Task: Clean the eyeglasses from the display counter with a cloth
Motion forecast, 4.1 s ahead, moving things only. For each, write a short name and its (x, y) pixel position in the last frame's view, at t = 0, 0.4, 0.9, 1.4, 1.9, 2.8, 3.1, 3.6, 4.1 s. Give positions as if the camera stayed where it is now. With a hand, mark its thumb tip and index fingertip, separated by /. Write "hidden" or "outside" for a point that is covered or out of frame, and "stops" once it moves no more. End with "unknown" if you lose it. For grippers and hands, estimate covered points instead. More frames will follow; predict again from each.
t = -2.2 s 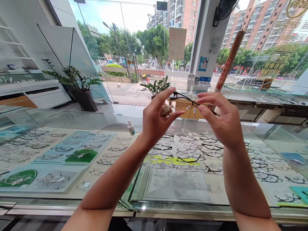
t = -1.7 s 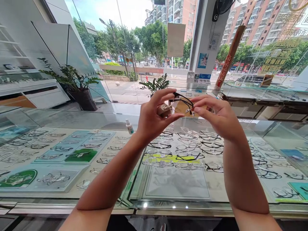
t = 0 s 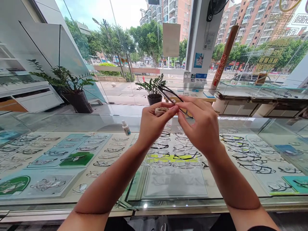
black-framed eyeglasses: (176, 103) (183, 123) (213, 142) hidden hidden (202, 115) (174, 101) (166, 94) (180, 103)
beige cleaning cloth: (161, 111) (171, 120) hidden hidden hidden (187, 113) (154, 102) (143, 98) (161, 104)
left hand: (182, 109)/(176, 111) (185, 124)/(181, 126) (209, 145)/(206, 145) (211, 151)/(208, 151) (209, 145)/(206, 144) (204, 119)/(198, 119) (177, 103)/(170, 104) (168, 97)/(161, 99) (183, 105)/(175, 108)
right hand: (178, 112)/(171, 109) (232, 94)/(239, 116) (247, 108)/(249, 125) (237, 112)/(231, 116) (236, 111)/(229, 120) (235, 121)/(235, 124) (233, 119)/(228, 120) (187, 100)/(186, 107) (182, 101)/(183, 106)

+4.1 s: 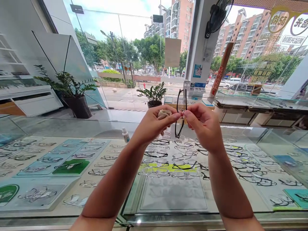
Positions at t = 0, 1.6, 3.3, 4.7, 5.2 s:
black-framed eyeglasses: (181, 114) (178, 103) (180, 107) (187, 114) (192, 113)
beige cleaning cloth: (164, 114) (165, 111) (164, 112) (93, 175) (93, 172)
left hand: (184, 116)/(177, 118) (181, 107)/(173, 109) (182, 111)/(176, 114) (110, 160)/(104, 157) (136, 136)/(128, 134)
right hand: (184, 112)/(185, 117) (183, 118)/(179, 106) unknown

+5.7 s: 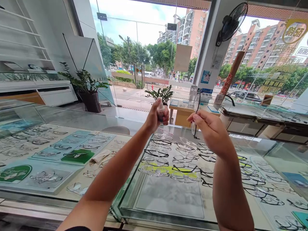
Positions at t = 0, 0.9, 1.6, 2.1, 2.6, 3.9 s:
black-framed eyeglasses: (197, 114) (180, 116) (187, 111) (189, 110) (194, 109) (201, 111)
beige cleaning cloth: (101, 157) (101, 157) (101, 157) (101, 157) (101, 157) (89, 171)
small white spray bottle: (161, 112) (159, 116) (142, 111) (139, 123) stops
left hand: (162, 99)/(162, 114) (170, 107)/(163, 127) (149, 112)/(147, 113) (142, 125)/(140, 123) (142, 131)/(132, 127) (100, 167)/(102, 158)
right hand: (193, 115)/(188, 123) (177, 114)/(171, 121) (186, 107)/(181, 113) (187, 106)/(181, 112) (194, 105)/(188, 111) (200, 108)/(193, 112)

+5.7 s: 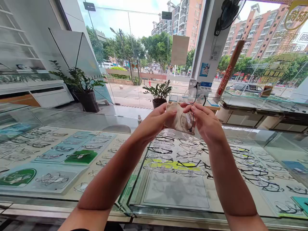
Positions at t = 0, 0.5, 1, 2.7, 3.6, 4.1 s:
black-framed eyeglasses: (192, 108) (188, 107) (188, 106) (180, 107) (184, 107) (182, 105)
left hand: (179, 111)/(182, 108) (174, 102)/(176, 116) (185, 115)/(187, 123) (183, 114)/(183, 121) (184, 117)/(184, 123) (183, 116)/(184, 123)
right hand: (191, 107)/(185, 114) (188, 106)/(183, 111) (185, 107)/(179, 110) unknown

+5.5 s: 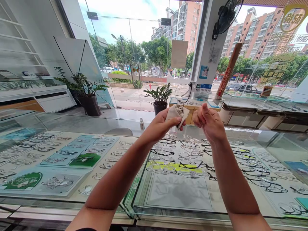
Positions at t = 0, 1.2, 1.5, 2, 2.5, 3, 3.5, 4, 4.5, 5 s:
black-framed eyeglasses: (182, 105) (187, 109) (187, 110) (190, 110) (177, 120) (180, 119) (179, 120) (180, 124) (175, 126) (175, 124)
beige cleaning cloth: (177, 116) (182, 121) (178, 119) (171, 111) (170, 113) (171, 112) (170, 115) (172, 117) (170, 119) (170, 120)
left hand: (184, 118)/(182, 118) (186, 119)/(187, 124) (188, 115)/(186, 118) (166, 99)/(174, 104) (174, 105)/(181, 111) (180, 115)/(179, 109) (179, 114)/(178, 112) (177, 114)/(179, 117) (173, 114)/(175, 119) (172, 112)/(175, 118)
right hand: (203, 102)/(204, 122) (188, 108)/(185, 112) (187, 109)/(183, 113) (188, 110)/(187, 114) (176, 118)/(176, 123) (180, 117)/(181, 122) (180, 119)/(179, 125) (175, 123)/(178, 128) (173, 124)/(176, 133) (175, 123)/(180, 131)

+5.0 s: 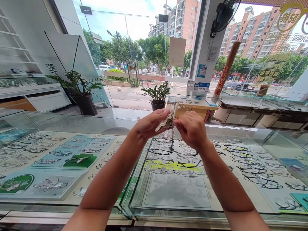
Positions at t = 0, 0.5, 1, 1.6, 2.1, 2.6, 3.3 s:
black-framed eyeglasses: (173, 123) (174, 119) (174, 118) (173, 122) (177, 117) (174, 121) (188, 113)
beige cleaning cloth: (167, 119) (167, 110) (168, 110) (166, 113) (169, 110) (167, 113) (156, 107)
left hand: (170, 110)/(173, 117) (174, 109)/(172, 109) (178, 114)/(177, 108) (169, 101)/(168, 112) (177, 117)/(177, 111) (167, 99)/(168, 112) (171, 110)/(168, 99)
right hand: (173, 121)/(178, 130) (174, 120)/(174, 123) (175, 119)/(171, 118) (170, 122)/(169, 125) (177, 116)/(176, 122) (171, 120)/(169, 126) (188, 110)/(188, 118)

